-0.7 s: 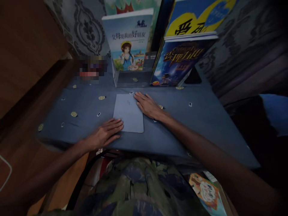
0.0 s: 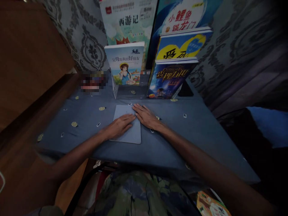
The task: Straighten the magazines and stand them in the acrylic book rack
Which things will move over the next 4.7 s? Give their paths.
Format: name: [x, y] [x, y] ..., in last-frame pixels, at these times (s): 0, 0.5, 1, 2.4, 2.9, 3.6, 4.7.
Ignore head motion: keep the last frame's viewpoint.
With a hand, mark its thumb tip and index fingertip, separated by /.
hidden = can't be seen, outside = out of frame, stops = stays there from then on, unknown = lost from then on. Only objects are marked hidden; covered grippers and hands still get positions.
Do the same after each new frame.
thin gray booklet: [126, 123] [125, 123] [120, 120] [121, 118] [120, 119] [119, 118] [120, 121]
left hand: [132, 125]/[137, 119] [125, 112]/[128, 108] [133, 122]/[129, 118] [131, 121]/[131, 124] [115, 137]/[120, 127] [118, 134]/[121, 132] [113, 110]/[116, 105]
right hand: [136, 114]/[131, 108] [132, 137]/[129, 128] [141, 118]/[135, 114] [142, 115]/[136, 109] [135, 113]/[130, 110] [128, 129]/[126, 122] [122, 115]/[126, 105]

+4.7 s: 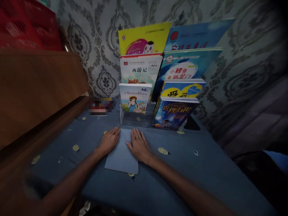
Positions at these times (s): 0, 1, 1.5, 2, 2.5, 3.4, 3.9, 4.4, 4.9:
thin gray booklet: [123, 149] [123, 144] [129, 128] [132, 130] [131, 130] [133, 109] [136, 97] [135, 101] [135, 101]
left hand: [118, 136]/[121, 131] [113, 128]/[116, 129] [112, 119]/[114, 116] [116, 128]/[119, 130] [117, 127]/[118, 129] [119, 99]/[121, 97] [124, 92]/[124, 97] [125, 98]/[123, 96] [124, 98]/[123, 98]
right hand: [127, 143]/[131, 132] [133, 149]/[134, 137] [145, 135]/[141, 127] [145, 139]/[142, 133] [143, 139]/[141, 130] [146, 109]/[149, 92] [145, 105]/[149, 90] [143, 106]/[145, 96] [143, 106]/[145, 97]

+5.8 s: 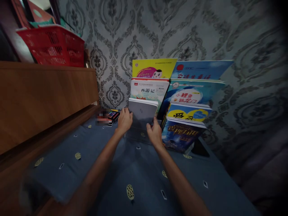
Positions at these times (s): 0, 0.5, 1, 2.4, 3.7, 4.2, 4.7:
red folk culture magazine with black back cover: [108, 115] [108, 115] [109, 115] [134, 186] [136, 177] [139, 180] [149, 191]
left hand: [131, 113]/[130, 112] [123, 120]/[124, 112] [115, 121]/[114, 117] [104, 210]/[125, 203] [115, 198]/[128, 174] [116, 189]/[127, 171] outside/[154, 209]
right hand: [148, 123]/[152, 115] [147, 130]/[154, 119] [137, 164]/[134, 151] [116, 179]/[110, 168] [134, 175]/[138, 159] [142, 168]/[139, 157] [145, 166]/[139, 156]

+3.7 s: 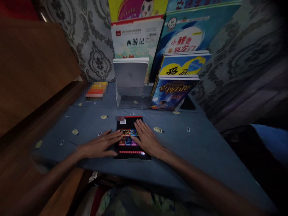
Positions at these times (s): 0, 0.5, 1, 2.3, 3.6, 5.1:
red folk culture magazine with black back cover: [131, 137] [134, 138] [143, 144] [135, 125] [135, 126] [126, 121]
left hand: [116, 154]/[125, 136] [116, 149]/[123, 134] [142, 182]/[148, 154] [141, 117]/[144, 111] [118, 139]/[125, 133] [116, 106]/[114, 103]
right hand: [131, 136]/[133, 124] [136, 129]/[134, 121] [139, 127]/[133, 120] [154, 114]/[144, 111] [127, 147]/[121, 133] [136, 124]/[137, 127]

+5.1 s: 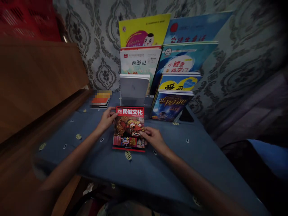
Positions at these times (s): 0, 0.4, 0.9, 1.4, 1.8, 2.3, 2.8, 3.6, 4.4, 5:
red folk culture magazine with black back cover: [129, 128] [130, 134] [130, 133] [130, 134] [130, 133] [131, 133] [130, 133] [126, 132] [129, 134] [129, 133]
left hand: [119, 113]/[118, 110] [121, 125]/[123, 121] [121, 125]/[123, 120] [122, 125]/[123, 121] [133, 132]/[139, 129] [130, 154]/[143, 156] [130, 144]/[136, 139] [128, 142]/[131, 139] [124, 132]/[125, 130] [124, 135]/[125, 137]
right hand: [138, 131]/[138, 134] [135, 132]/[132, 127] [121, 124]/[122, 118] [140, 122]/[136, 118] [139, 123]/[136, 119] [138, 125]/[136, 119] [137, 135]/[135, 128] [139, 140]/[133, 134] [142, 135]/[139, 134] [138, 139]/[133, 132]

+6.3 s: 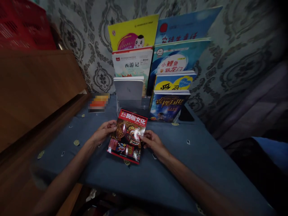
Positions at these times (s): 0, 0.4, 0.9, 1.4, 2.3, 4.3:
red folk culture magazine with black back cover: [128, 136] [134, 124] [130, 140] [129, 140] [129, 143] [132, 121]
left hand: [119, 128]/[119, 125] [116, 122]/[119, 120] [116, 140]/[120, 141] [117, 139]/[121, 140] [120, 157]/[127, 144] unknown
right hand: [138, 135]/[141, 134] [142, 125]/[138, 121] [142, 140]/[132, 135] [129, 130]/[128, 123] [129, 168]/[124, 153] [142, 125]/[138, 120]

